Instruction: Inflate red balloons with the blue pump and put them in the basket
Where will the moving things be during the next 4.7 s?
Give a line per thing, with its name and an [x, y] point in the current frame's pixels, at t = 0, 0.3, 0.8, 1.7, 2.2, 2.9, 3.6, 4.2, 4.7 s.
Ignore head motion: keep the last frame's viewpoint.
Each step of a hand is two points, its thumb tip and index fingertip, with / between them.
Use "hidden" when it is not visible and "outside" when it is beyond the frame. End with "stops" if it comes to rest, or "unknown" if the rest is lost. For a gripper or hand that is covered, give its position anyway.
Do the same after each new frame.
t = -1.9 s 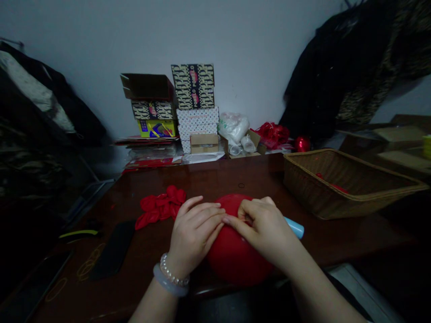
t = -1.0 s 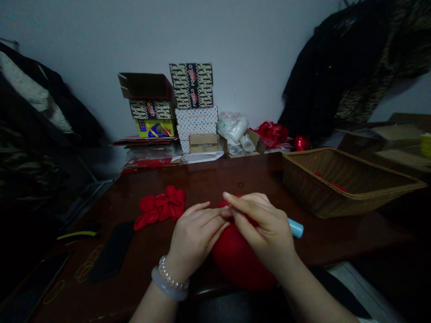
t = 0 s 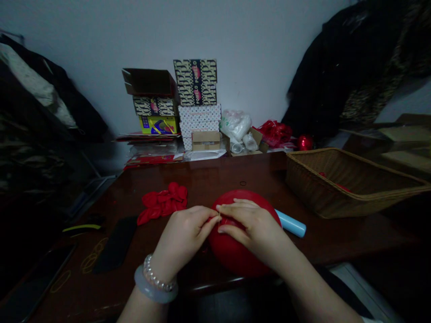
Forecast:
inflated red balloon: [245, 234] [245, 232] [231, 235] [232, 245] [233, 258] [227, 267] [223, 256] [227, 251] [228, 250]
yellow rubber band: [220, 218] [219, 217] [222, 212] [223, 234] [220, 223] [224, 222] [218, 217] [216, 205] hidden
left hand: [218, 219]/[220, 221] [217, 224]/[221, 223] [213, 221]/[216, 203] [213, 227]/[224, 228] [214, 224]/[209, 232] [215, 225]/[217, 246] [216, 211]/[217, 192] [221, 214]/[220, 192] [229, 220]/[231, 210]
right hand: [221, 228]/[214, 209] [221, 222]/[217, 217] [226, 216]/[218, 218] [227, 237]/[222, 243] [237, 223]/[231, 223] [234, 217]/[232, 218] [227, 239]/[226, 243] [231, 230]/[228, 232] [232, 215]/[228, 217]

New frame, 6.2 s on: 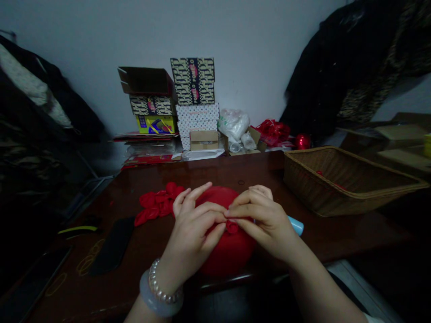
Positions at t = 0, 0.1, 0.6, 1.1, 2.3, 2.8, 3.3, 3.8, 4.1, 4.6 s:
inflated red balloon: [225, 236] [222, 236] [225, 247] [229, 256] [230, 243] [226, 236] [221, 223] [226, 215] [224, 212] [227, 215]
yellow rubber band: hidden hidden hidden [230, 221] hidden [230, 216] [228, 217] [231, 219] [231, 207] [239, 209]
left hand: [223, 221]/[229, 224] [222, 222]/[229, 226] [227, 228]/[230, 231] [221, 218]/[222, 219] [220, 216]/[224, 217] [217, 214]/[222, 214] [215, 211]/[219, 209] [215, 213]/[222, 208] [220, 217]/[227, 214] [224, 217]/[228, 215]
right hand: [234, 218]/[225, 217] [234, 223]/[225, 223] [238, 220]/[230, 224] [242, 218]/[240, 220] [241, 219]/[234, 223] [237, 220]/[229, 209] [240, 222]/[239, 225] [231, 234]/[233, 235] [239, 208]/[229, 195] [235, 213]/[231, 202]

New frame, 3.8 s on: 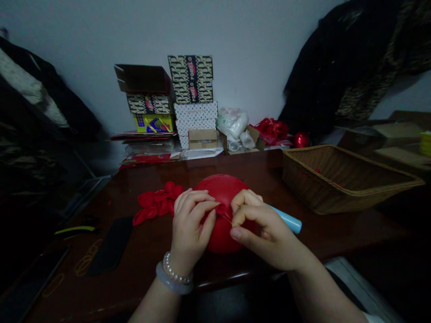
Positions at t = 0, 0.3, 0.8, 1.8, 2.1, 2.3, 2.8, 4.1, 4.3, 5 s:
inflated red balloon: [223, 214] [221, 211] [224, 214] [226, 232] [226, 236] [225, 236] [224, 237] stops
yellow rubber band: [228, 218] [228, 205] [236, 208] hidden hidden hidden hidden hidden hidden [212, 212]
left hand: [212, 211]/[219, 206] [217, 216]/[224, 213] [221, 216]/[225, 214] [223, 214]/[225, 214] [221, 214]/[223, 214] [218, 214]/[215, 210] [215, 216]/[218, 215] [214, 215]/[216, 218] [211, 217]/[214, 220] [202, 210]/[204, 213]
right hand: [228, 232]/[230, 234] [235, 206]/[226, 194] [232, 212]/[228, 200] [230, 208]/[226, 210] [227, 208]/[226, 211] [226, 210]/[225, 212] [224, 212]/[222, 214] [224, 213]/[224, 215] [221, 215]/[220, 217] [223, 218]/[218, 220]

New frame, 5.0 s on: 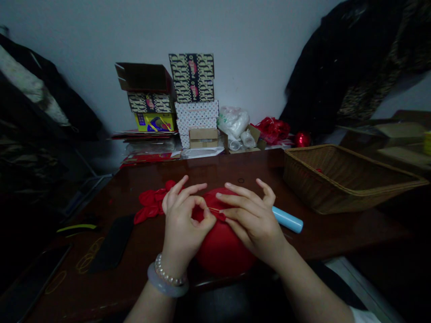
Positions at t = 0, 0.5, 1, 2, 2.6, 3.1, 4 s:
inflated red balloon: [225, 234] [226, 240] [225, 241] [237, 230] [237, 216] [238, 211] [328, 155]
yellow rubber band: [215, 211] hidden hidden [205, 202] hidden hidden hidden
left hand: [205, 208]/[207, 211] [219, 213]/[223, 205] [219, 212]/[223, 210] [193, 202]/[206, 195] [200, 201]/[205, 197] [227, 244]/[236, 202] [373, 182]/[421, 137]
right hand: [226, 216]/[222, 218] [230, 209]/[228, 212] [223, 214]/[221, 212] [241, 259]/[251, 193] [250, 252]/[252, 207] [244, 244]/[252, 205] [416, 184]/outside

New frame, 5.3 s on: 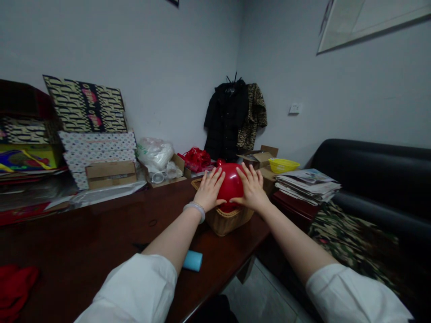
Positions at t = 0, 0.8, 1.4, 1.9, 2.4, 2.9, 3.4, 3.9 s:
left hand: [225, 200]/[226, 173] [181, 234]/[173, 206] outside outside outside outside outside outside
right hand: [232, 198]/[238, 169] [189, 219]/[189, 199] outside outside outside outside outside outside

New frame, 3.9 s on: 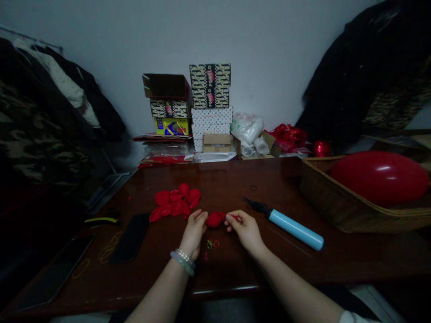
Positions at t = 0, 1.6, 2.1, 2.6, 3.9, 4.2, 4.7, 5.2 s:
blue hand pump: [283, 222] [283, 222] [283, 222] [283, 222] [281, 219] [282, 220] [258, 220] [253, 226]
deflated red balloon: [217, 219] [214, 231] [215, 229] [212, 229] [215, 219] [212, 218] [204, 216] [203, 216]
left hand: [207, 213]/[204, 212] [221, 221]/[230, 221] [222, 220]/[231, 220] [224, 225]/[227, 216] [218, 208]/[225, 204] [212, 207]/[220, 201] [203, 206]/[212, 199] [201, 206]/[210, 198]

